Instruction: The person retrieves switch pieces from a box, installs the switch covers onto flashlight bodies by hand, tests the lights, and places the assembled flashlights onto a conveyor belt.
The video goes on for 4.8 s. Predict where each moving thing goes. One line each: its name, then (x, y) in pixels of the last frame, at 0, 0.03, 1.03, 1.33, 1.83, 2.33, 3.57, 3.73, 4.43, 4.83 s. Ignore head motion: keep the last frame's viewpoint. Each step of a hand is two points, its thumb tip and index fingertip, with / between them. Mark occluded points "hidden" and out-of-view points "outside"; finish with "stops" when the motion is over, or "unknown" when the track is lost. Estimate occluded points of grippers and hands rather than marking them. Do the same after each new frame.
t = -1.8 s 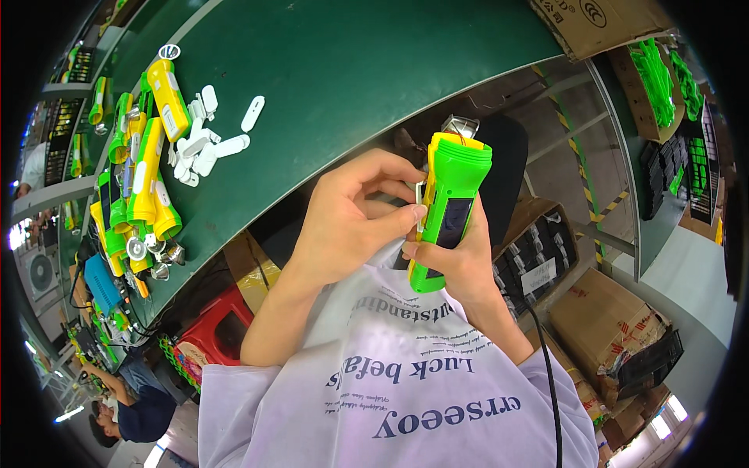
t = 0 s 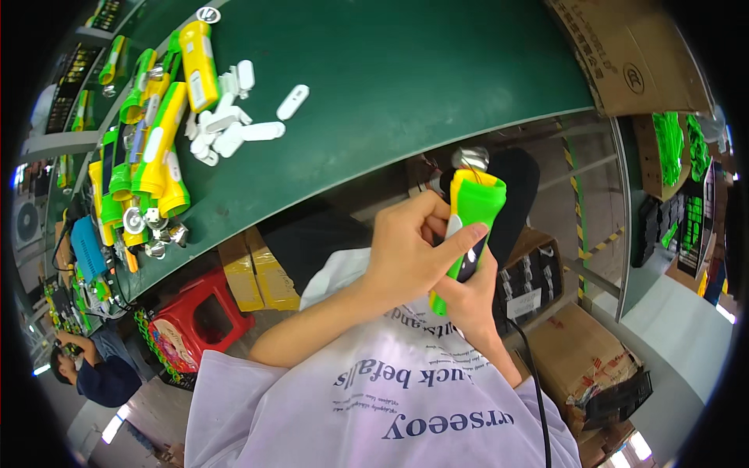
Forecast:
green and yellow flashlight: (467, 238) (466, 237) (484, 226) (481, 224) (487, 220) (469, 218) (540, 145) (540, 156) (550, 177) (549, 195)
white oval cover: (453, 230) (450, 230) (492, 230) (491, 227) (496, 223) (479, 217) hidden hidden (548, 187) (552, 210)
pile of white oval covers: (225, 126) (225, 126) (238, 104) (214, 124) (230, 104) (291, 77) hidden hidden hidden (304, 84)
left hand: (475, 231)/(453, 227) (474, 228)/(451, 225) (252, 94)/(242, 90) (298, 100)/(287, 86) (256, 102)/(220, 88) (364, 96)/(312, 59) unknown
right hand: (424, 267)/(438, 238) (424, 268)/(438, 238) (445, 263)/(457, 219) (446, 260)/(457, 218) (454, 255)/(463, 214) (442, 252)/(448, 213) (520, 176)/(522, 149) (519, 178)/(520, 154) (531, 196)/(531, 169) (516, 230)/(525, 191)

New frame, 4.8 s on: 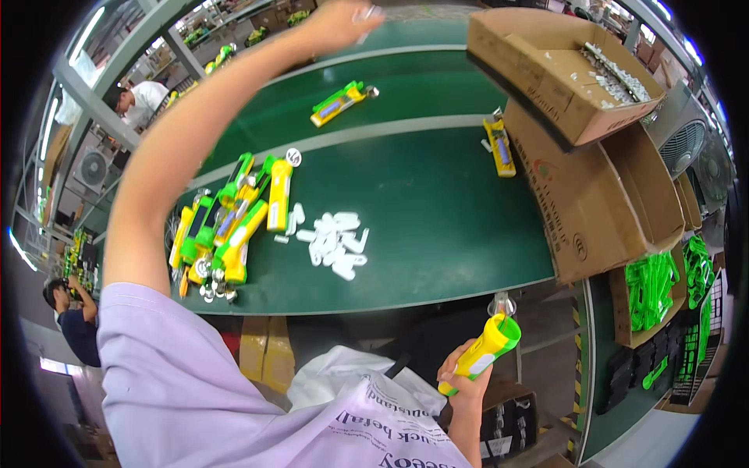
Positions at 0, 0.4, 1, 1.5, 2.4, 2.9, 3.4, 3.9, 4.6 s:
green and yellow flashlight: (481, 353) (439, 380) (418, 364) (410, 364) (399, 373) (393, 375) (395, 376) (388, 377) (395, 381)
white oval cover: (481, 364) (440, 388) (419, 373) (409, 371) (412, 375) (407, 378) (408, 378) (403, 377) (409, 380)
handful of small white switch pieces: (366, 16) (354, 210) (344, 213) stops
small white switch piece: hidden hidden hidden (332, 195) (384, 370) (383, 369) (388, 367) (387, 364) hidden
left hand: (397, 21)/(376, 30) (363, 206)/(359, 200) (339, 201)/(344, 195) (334, 197)/(337, 188) (377, 364)/(380, 361) (377, 363)/(379, 360) (382, 365)/(374, 365) (391, 365)/(410, 360) (402, 363)/(415, 371)
right hand: (447, 374)/(463, 349) (405, 398)/(426, 371) (383, 389)/(400, 360) (375, 387)/(391, 357) (384, 411)/(371, 376) (378, 417)/(370, 377) (377, 416)/(369, 382) (383, 413)/(369, 383) (384, 415)/(371, 384)

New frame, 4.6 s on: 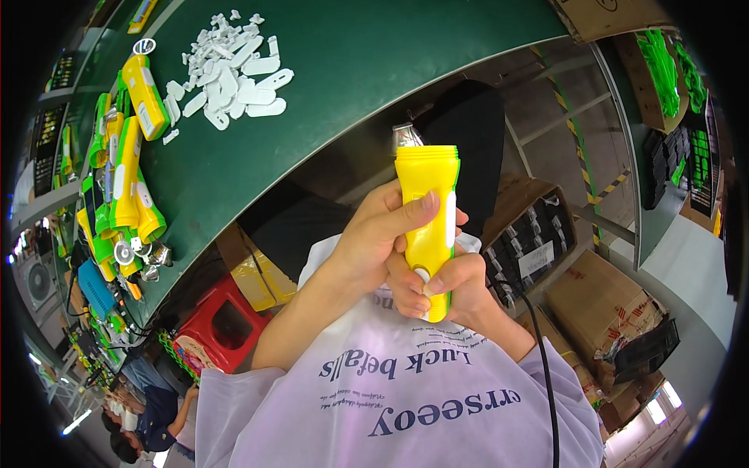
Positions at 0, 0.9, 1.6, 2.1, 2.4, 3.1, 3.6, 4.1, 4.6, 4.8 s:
green and yellow flashlight: (429, 229) (434, 229) (430, 233) (434, 235) (462, 249) (438, 237) (373, 261) (81, 75) (87, 87) (77, 104)
left hand: (431, 194)/(449, 198) (420, 187)/(449, 202) (418, 198)/(446, 204) (423, 199)/(448, 211) (466, 247)/(472, 237) (420, 204)/(450, 209) (375, 291)/(345, 217) (96, 97)/(85, 103) (94, 84)/(81, 100) (116, 45)/(102, 43)
right hand: (442, 293)/(394, 252) (436, 273)/(411, 257) (437, 280)/(401, 248) (439, 287)/(417, 282) (468, 321)/(443, 310) (454, 295)/(425, 292) (402, 284)/(383, 233) (417, 44)/(421, 25) (435, 46)/(436, 52) (436, 48)/(432, 48)

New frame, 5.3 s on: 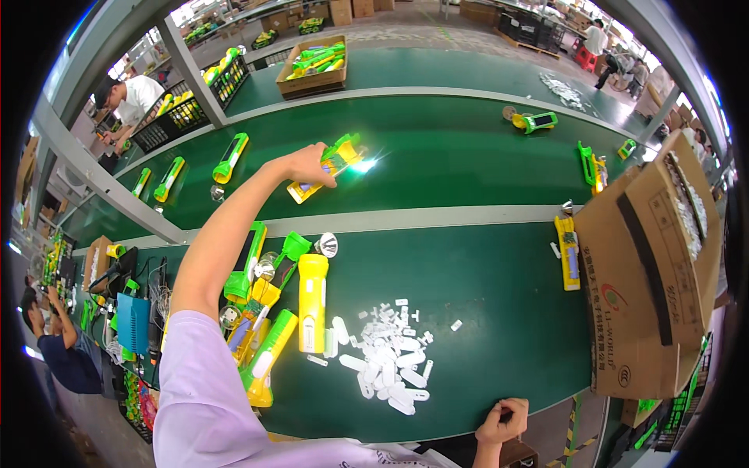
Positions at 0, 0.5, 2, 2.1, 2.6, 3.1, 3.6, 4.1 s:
yellow flashlight half with battery: (324, 173) (485, 389) (458, 458) (458, 459) (461, 462) (461, 461) (460, 451) (462, 455)
green flashlight half with solar panel: (335, 152) (511, 355) (446, 452) (449, 455) (450, 458) (451, 461) (447, 456) (452, 461)
left hand: (332, 189)/(324, 150) (466, 404)/(485, 323) (432, 464)/(434, 427) (433, 467)/(436, 431) outside/(436, 441) outside/(438, 445) outside/(438, 442) outside/(450, 451)
right hand: (500, 408)/(503, 405) (491, 418)/(487, 388) (456, 456)/(454, 435) (454, 457)/(455, 434) (449, 463)/(455, 437) (448, 463)/(453, 441) (439, 467)/(450, 442) outside/(456, 444)

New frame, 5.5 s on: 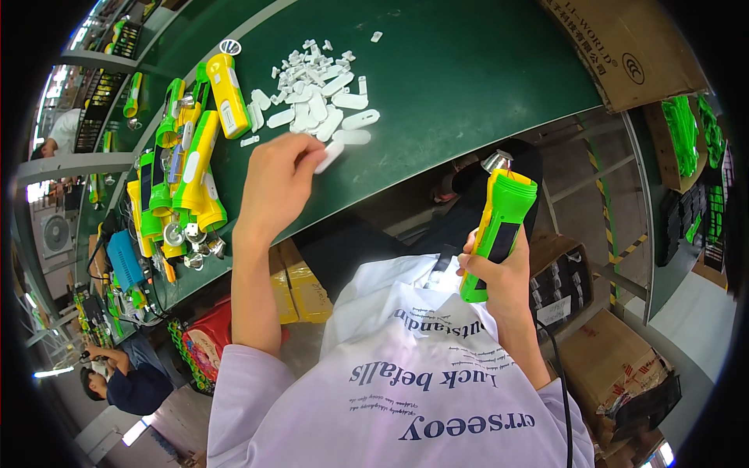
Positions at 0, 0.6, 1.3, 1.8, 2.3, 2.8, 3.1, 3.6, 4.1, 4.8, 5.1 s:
yellow flashlight half with battery: (486, 225) (469, 226) (471, 228) (476, 227) (476, 221) (462, 226) (454, 225) (451, 226) (470, 234) (454, 220) (470, 228)
green flashlight half with solar panel: (499, 236) (483, 236) (486, 237) (492, 239) (490, 239) (477, 241) (473, 236) (469, 238) (476, 262) (463, 249) (487, 235)
white oval cover: (329, 156) (318, 175) (409, 214) (465, 230) (472, 223) (459, 231) (452, 229) (451, 230) hidden hidden hidden
left hand: (320, 154)/(321, 148) (322, 177)/(308, 165) (390, 225)/(400, 200) (459, 241)/(465, 212) (463, 236)/(466, 228) (474, 238)/(462, 227) (471, 231)/(453, 232) (468, 229)/(443, 236) (478, 254)/(458, 221) (483, 235)/(453, 215) (484, 240)/(465, 206)
right hand: (463, 259)/(483, 216) (447, 259)/(468, 217) (450, 263)/(468, 219) (456, 266)/(475, 215) (454, 265)/(472, 215) (443, 267)/(464, 228) (440, 270)/(458, 243) (436, 279)/(447, 241) (445, 278)/(473, 257) (436, 276)/(460, 247) (448, 267)/(468, 236)

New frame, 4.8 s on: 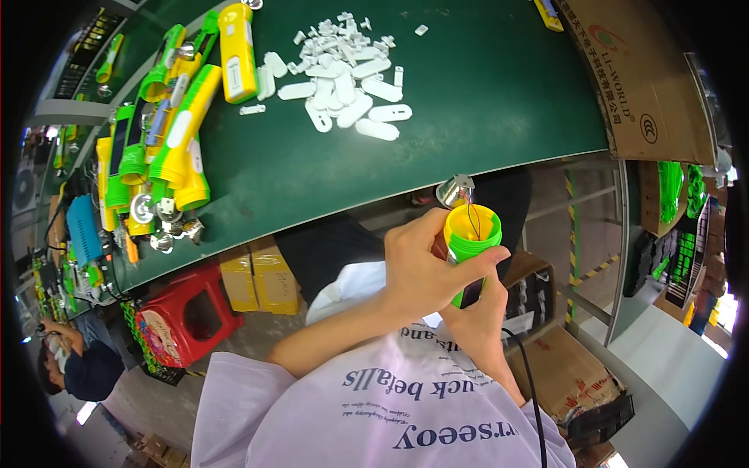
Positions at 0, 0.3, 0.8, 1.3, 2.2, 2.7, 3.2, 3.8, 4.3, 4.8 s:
yellow flashlight half with battery: (465, 234) (476, 243) (509, 262) (509, 276) (443, 241) (448, 242) (446, 244) (444, 264) (439, 266) (433, 267)
green flashlight half with solar panel: (470, 264) (491, 252) (526, 268) (525, 281) hidden hidden hidden hidden (456, 277) (449, 276)
white oval cover: hidden hidden (520, 265) (519, 278) (461, 234) (466, 233) (463, 234) (462, 255) (455, 258) (448, 259)
small white switch piece: (421, 29) (421, 29) (421, 29) (418, 29) (425, 233) (437, 232) (442, 224) hidden hidden (428, 248)
left hand: (499, 255)/(469, 230) (494, 258)/(479, 222) (289, 55)/(286, 55) (417, 29)/(405, 22) (435, 243)/(431, 228) (429, 232)/(428, 228) (437, 229)/(432, 216) (443, 240)/(454, 242) (443, 234)/(455, 234) (435, 240)/(449, 235)
right hand: (434, 286)/(463, 260) (443, 277)/(468, 250) (485, 298)/(488, 245) (483, 298)/(485, 269) (451, 270)/(428, 255) (458, 266)/(428, 253) (454, 268)/(427, 254) (451, 287)/(425, 280) (440, 283)/(422, 281) (433, 283)/(418, 281)

